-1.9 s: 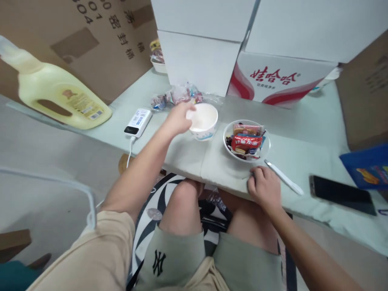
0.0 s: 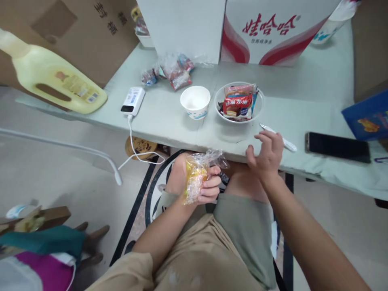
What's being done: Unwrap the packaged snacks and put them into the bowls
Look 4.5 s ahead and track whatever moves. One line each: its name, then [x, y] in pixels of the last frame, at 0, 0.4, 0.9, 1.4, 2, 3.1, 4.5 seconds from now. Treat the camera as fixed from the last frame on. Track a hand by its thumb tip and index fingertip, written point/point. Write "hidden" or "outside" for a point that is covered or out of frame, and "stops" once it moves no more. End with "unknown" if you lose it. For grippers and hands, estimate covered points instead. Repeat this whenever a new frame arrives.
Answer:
yellow snack packet: [194, 179] [212, 191] [231, 186] [233, 182] [225, 175] [205, 157] [224, 136]
clear plastic wrap sheet: [201, 170] [219, 190] [240, 187] [233, 184] [224, 176] [207, 157] [224, 135]
white utility knife: [280, 139] [280, 139] [280, 139] [280, 139] [280, 139] [270, 160] [281, 125]
right hand: [249, 147]/[249, 137] [226, 188]/[224, 182] [243, 185]/[247, 175] [233, 198]/[226, 185] [242, 192]/[233, 182] [272, 170]/[268, 163] [252, 134]/[248, 127]

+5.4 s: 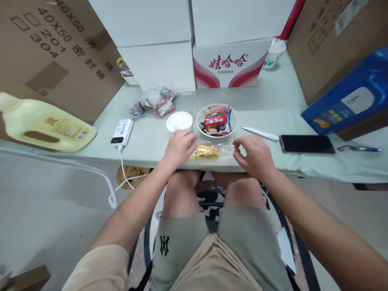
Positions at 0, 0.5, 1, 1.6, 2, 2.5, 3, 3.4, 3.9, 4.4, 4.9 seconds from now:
yellow snack packet: [206, 151] [205, 149] [206, 157] [225, 173] [247, 130] [251, 140] [264, 150] [242, 109] [230, 113] [230, 115] [232, 118]
clear plastic wrap sheet: [211, 151] [189, 151] [189, 156] [162, 206] [196, 187] [198, 186] [199, 185] [197, 179] [196, 179] [195, 179] [192, 194]
left hand: [192, 141]/[198, 141] [171, 161]/[168, 163] [195, 164]/[193, 167] [145, 182]/[148, 190] [184, 172]/[185, 173] [187, 172]/[187, 174] [182, 175]/[182, 176] [181, 174]/[180, 176] [181, 173]/[180, 177] [181, 175]/[180, 178] [176, 185]/[178, 192]
right hand: [237, 149]/[231, 148] [220, 161]/[217, 161] [206, 163]/[205, 148] [215, 175]/[218, 164] [235, 138]/[245, 124] [242, 142]/[249, 137] [256, 149]/[257, 132] [232, 114]/[244, 94] [223, 116]/[226, 103] [225, 120]/[225, 103] [215, 191]/[221, 174]

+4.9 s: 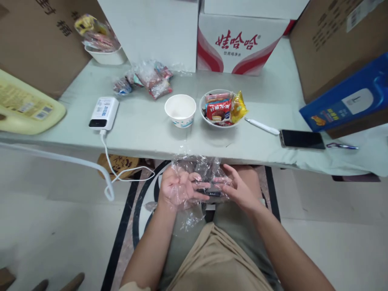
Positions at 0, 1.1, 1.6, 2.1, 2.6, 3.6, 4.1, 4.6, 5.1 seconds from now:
clear plastic wrap sheet: [195, 188] [221, 203] [227, 213] [220, 204] [217, 187] [219, 190] [221, 201] [222, 211] [219, 191]
left hand: [180, 179]/[180, 186] [198, 205]/[195, 190] [198, 200]/[193, 202] [207, 173]/[201, 180] [194, 160]/[209, 169] [212, 206]/[216, 203] [213, 201]/[208, 193] [205, 202]/[206, 204] [201, 196]/[198, 191]
right hand: [221, 184]/[223, 166] [257, 214]/[257, 193] [277, 220]/[276, 220] [267, 210]/[266, 200] [228, 200]/[229, 201] [239, 206]/[236, 206] [236, 204]/[233, 195] [244, 210]/[238, 213] [235, 199]/[237, 195]

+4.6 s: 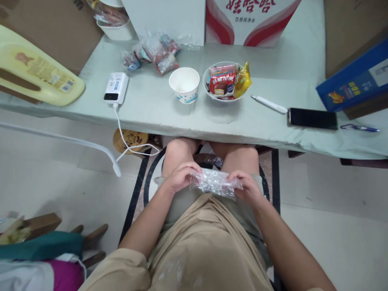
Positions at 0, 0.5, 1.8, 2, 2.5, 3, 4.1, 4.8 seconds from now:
clear plastic wrap sheet: [216, 182] [216, 165] hidden hidden [184, 84] stops
blue cookie packet: [131, 61] [131, 61] [131, 61] [131, 61] [128, 60] [161, 94] [217, 161] [214, 167]
clear plastic wrap sheet: [130, 61] [130, 61] [130, 61] [130, 61] [128, 60] [161, 95] [215, 163] [214, 167]
left hand: [198, 167]/[200, 171] [197, 164]/[195, 161] [187, 89]/[186, 86] [188, 89]/[188, 90] [133, 75]/[129, 60] [163, 91]/[164, 94] [221, 170]/[207, 156] [212, 164]/[205, 160]
right hand: [233, 176]/[228, 180] [227, 169]/[230, 168] [243, 179]/[240, 182] [241, 179]/[238, 183] [240, 176]/[238, 181] [239, 180]/[237, 183] [226, 179]/[231, 163] [259, 138]/[255, 132]

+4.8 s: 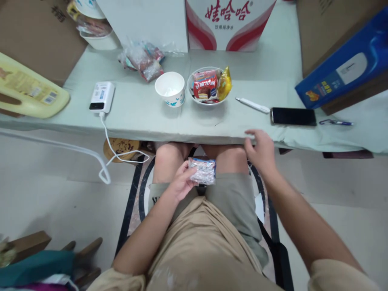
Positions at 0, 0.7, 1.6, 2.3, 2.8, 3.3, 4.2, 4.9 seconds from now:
white utility knife: [253, 105] [251, 145] [248, 112] [250, 114] stops
blue cookie packet: [202, 171] [194, 166] [190, 166] [198, 160] [200, 166] [197, 162] [218, 171] [222, 178]
clear plastic wrap sheet: [202, 171] [193, 165] [188, 167] [197, 160] [199, 166] [208, 160] [216, 172] [210, 181]
left hand: [199, 168]/[195, 164] [196, 169]/[193, 155] [182, 168]/[184, 157] [188, 162]/[192, 151] [204, 172]/[201, 152] [188, 158]/[181, 160] [204, 170]/[201, 173] [196, 172]/[194, 174]
right hand: [244, 139]/[241, 134] [260, 148]/[248, 146] [248, 121]/[246, 114] unknown

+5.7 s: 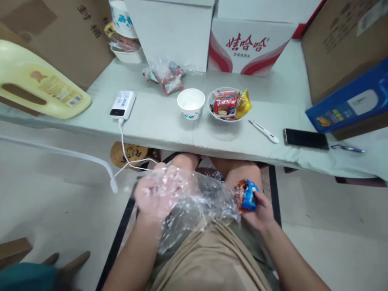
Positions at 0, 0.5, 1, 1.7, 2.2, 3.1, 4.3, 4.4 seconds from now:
blue cookie packet: [247, 195] [229, 109] [231, 104] [236, 80] [209, 98] [213, 103] stops
clear plastic wrap sheet: [194, 204] [218, 183] [212, 178] [211, 180] [211, 178] [208, 178] [225, 169] [229, 174]
left hand: [162, 176]/[162, 185] [192, 167]/[194, 167] [192, 167]/[191, 167] [193, 169]/[192, 169] [193, 168]/[192, 169] [192, 167]/[190, 168] [192, 152]/[189, 158] [191, 153]/[189, 159]
right hand: [253, 189]/[242, 183] [229, 118]/[225, 98] [236, 106]/[233, 100] [241, 83]/[237, 80] [211, 90]/[206, 98] [216, 92]/[205, 98] [288, 161]/[267, 153] [272, 169]/[250, 160]

